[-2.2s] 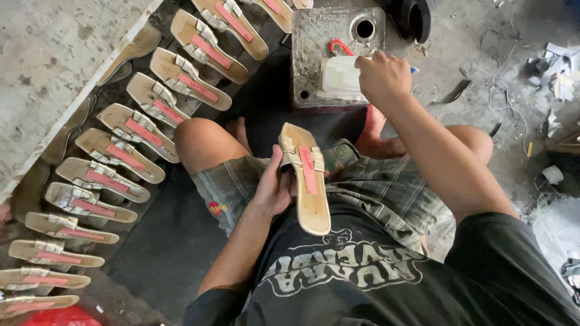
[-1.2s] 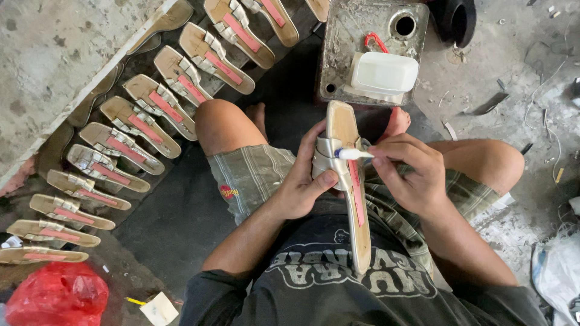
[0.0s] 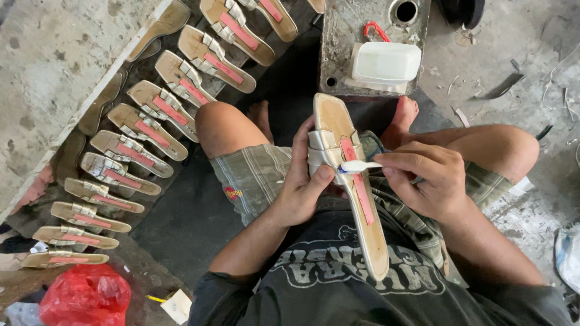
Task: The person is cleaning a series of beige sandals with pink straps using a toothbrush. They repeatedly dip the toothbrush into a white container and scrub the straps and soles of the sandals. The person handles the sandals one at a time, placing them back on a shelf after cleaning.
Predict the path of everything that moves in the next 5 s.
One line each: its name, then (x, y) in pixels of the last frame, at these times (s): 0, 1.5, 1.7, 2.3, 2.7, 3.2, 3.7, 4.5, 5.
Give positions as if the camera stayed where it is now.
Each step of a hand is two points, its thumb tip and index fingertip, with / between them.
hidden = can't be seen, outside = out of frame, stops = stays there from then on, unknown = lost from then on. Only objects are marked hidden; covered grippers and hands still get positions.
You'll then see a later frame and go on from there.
white and blue toothbrush: (385, 165) (400, 126) (439, 67) (418, 115) (383, 150) (386, 161) (388, 164) stops
beige sandal with pink strip: (352, 183) (333, 173) (338, 175) (339, 168) (351, 181) (352, 180) (349, 175) (346, 169) (350, 188)
left hand: (328, 166)/(314, 115) (296, 136)/(331, 119) (317, 150)/(319, 118) (315, 148)/(305, 108) (332, 160)/(316, 111) (333, 159)/(309, 110) (328, 158)/(301, 110) (326, 154)/(295, 107) (333, 172)/(311, 117)
right hand: (387, 162)/(383, 155) (401, 128)/(399, 121) (411, 62)/(409, 59) (419, 116)/(414, 107) (383, 151)/(380, 144) (384, 160)/(382, 154) (390, 162)/(387, 156) stops

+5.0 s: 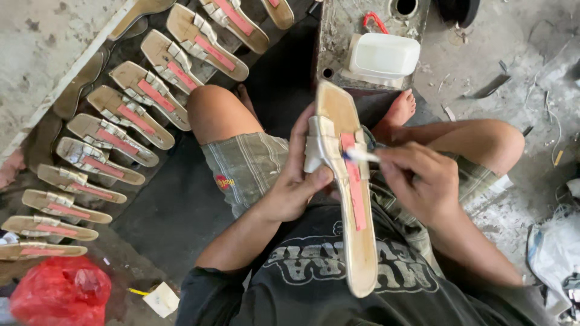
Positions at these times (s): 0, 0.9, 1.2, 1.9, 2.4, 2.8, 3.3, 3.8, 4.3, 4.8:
white and blue toothbrush: (385, 160) (429, 47) (456, 85) (349, 165) (345, 173) (363, 193) (420, 144) (431, 38) (463, 88) (362, 170)
beige sandal with pink strip: (346, 184) (300, 135) (303, 118) (308, 115) (300, 116) (298, 112) (355, 116) (316, 119) (304, 122) (323, 133)
left hand: (329, 168)/(307, 109) (283, 119)/(310, 112) (282, 104)/(311, 98) (281, 110)/(279, 86) (273, 105)/(275, 84) (271, 102)/(282, 93) (350, 143)/(321, 95) (337, 149)/(307, 109) (322, 137)/(314, 119) (336, 141)/(316, 134)
right hand: (386, 160)/(384, 151) (410, 56)/(409, 54) (435, 88)/(436, 82) (347, 166)/(345, 159) (343, 173)/(340, 167) (339, 202)/(346, 179) (380, 129)/(398, 130) (411, 45)/(405, 39) (446, 90)/(444, 85) (359, 171)/(352, 161)

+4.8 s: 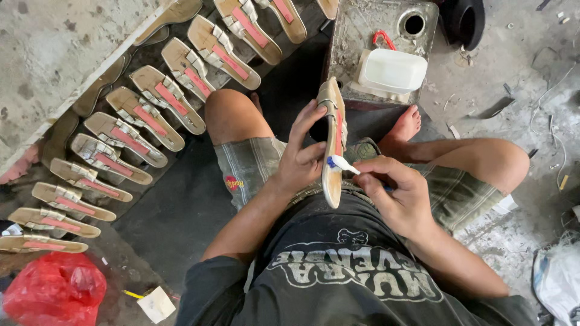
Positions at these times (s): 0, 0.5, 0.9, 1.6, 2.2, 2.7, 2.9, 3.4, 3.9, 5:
white and blue toothbrush: (367, 177) (373, 167) (381, 158) (409, 118) (383, 155) (397, 103) (368, 171) (424, 66) (425, 128) (378, 170)
beige sandal with pink strip: (332, 140) (343, 149) (351, 151) (363, 153) (346, 141) (340, 157) (325, 128) (332, 135) (339, 122) (347, 135)
left hand: (343, 149)/(326, 139) (349, 173)/(347, 140) (355, 194)/(351, 140) (341, 182)/(352, 127) (326, 163)/(336, 108) (309, 156)/(339, 118) (293, 120)/(316, 99) (315, 139)/(325, 140) (315, 144)/(325, 136) (315, 159)/(330, 147)
right hand: (364, 177)/(358, 168) (368, 170)/(368, 162) (375, 158)/(377, 152) (405, 118)/(408, 111) (379, 154)/(382, 149) (395, 108)/(394, 102) (372, 167)/(370, 159) (408, 72)/(407, 69) (422, 129)/(418, 117) (378, 167)/(378, 162)

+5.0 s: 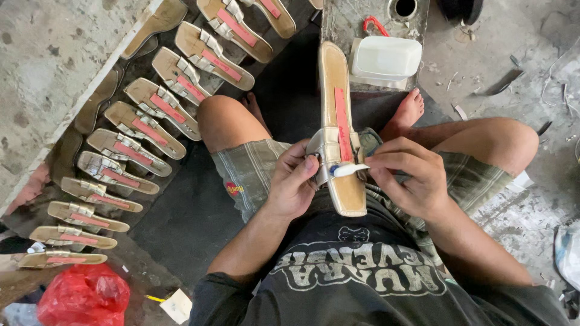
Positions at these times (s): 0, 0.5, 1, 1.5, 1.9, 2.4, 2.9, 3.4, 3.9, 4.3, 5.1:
white and blue toothbrush: (373, 166) (389, 108) (372, 126) (398, 76) (357, 101) (394, 124) (400, 133) (517, 57) (512, 40) (507, 24) (499, 20)
beige sandal with pink strip: (340, 131) (345, 135) (324, 151) (340, 112) (263, 131) outside outside hidden hidden hidden hidden
left hand: (309, 160)/(324, 145) (310, 168)/(324, 149) (358, 178)/(357, 148) (340, 168)/(295, 118) (282, 162)/(206, 133) outside outside (259, 172)/(210, 162) (365, 155)/(377, 134) (372, 167)/(400, 138) (374, 164)/(396, 153)
right hand: (374, 162)/(372, 158) (386, 119)/(384, 116) (375, 123)/(359, 109) (380, 97)/(372, 76) (361, 85)/(347, 90) (384, 105)/(370, 92) (396, 109)/(380, 102) (491, 64)/(495, 59) (498, 39)/(491, 41) (486, 28)/(480, 29) (480, 29)/(485, 25)

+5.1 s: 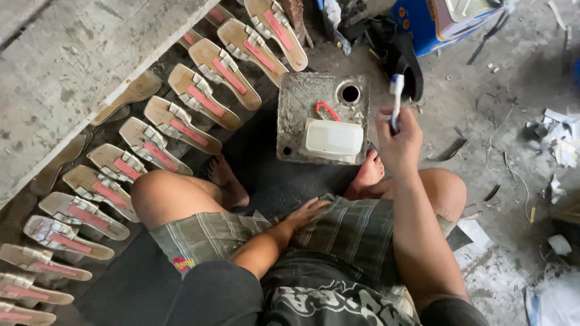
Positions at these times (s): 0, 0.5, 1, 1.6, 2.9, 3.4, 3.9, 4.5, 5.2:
white and blue toothbrush: (396, 110) (378, 201) (373, 215) (353, 220) (346, 148) (344, 205) (285, 241) (283, 266) (288, 253)
beige sandal with pink strip: hidden hidden hidden (264, 93) (223, 237) (222, 224) (242, 227) (245, 238) (240, 272)
left hand: (324, 222)/(343, 211) (319, 213)/(329, 209) (289, 5)/outside (246, 175)/(238, 149) (233, 267)/(194, 222) (247, 254)/(199, 229) (262, 261)/(228, 253) (261, 270)/(226, 255) (256, 310)/(222, 258)
right hand: (383, 117)/(388, 114) (373, 209)/(376, 205) (370, 218)/(373, 215) (334, 219)/(339, 223) (333, 154)/(323, 147) (343, 212)/(342, 202) (290, 246)/(287, 240) (282, 265)/(277, 260) (290, 255)/(287, 249)

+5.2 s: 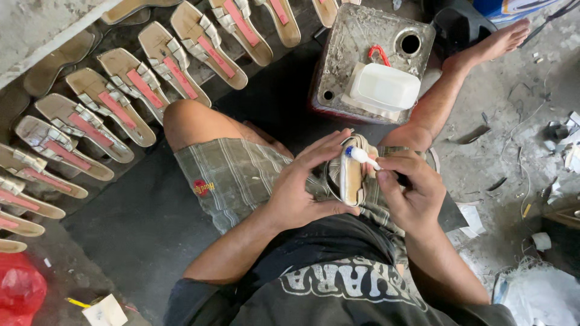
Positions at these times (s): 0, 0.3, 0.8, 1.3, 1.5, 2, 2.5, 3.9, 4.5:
white and blue toothbrush: (382, 169) (382, 185) (390, 180) (402, 171) (398, 159) (402, 156) (374, 177) (379, 160) (383, 161)
beige sandal with pink strip: (352, 169) (349, 166) (361, 188) (351, 190) (348, 188) (347, 196) (322, 188) (344, 193) (346, 199)
left hand: (355, 214)/(342, 148) (350, 212)/(336, 137) (349, 220)/(341, 138) (328, 181)/(345, 123) (326, 167)/(349, 120) (326, 164)/(353, 124) (291, 130)/(329, 119) (330, 174)/(334, 132) (335, 181)/(336, 138)
right hand: (383, 172)/(383, 165) (378, 185)/(380, 178) (388, 177)/(391, 173) (399, 169)/(402, 165) (397, 159)/(401, 154) (401, 156)/(403, 151) (377, 173)/(375, 167) (379, 164)/(381, 156) (388, 162)/(387, 156)

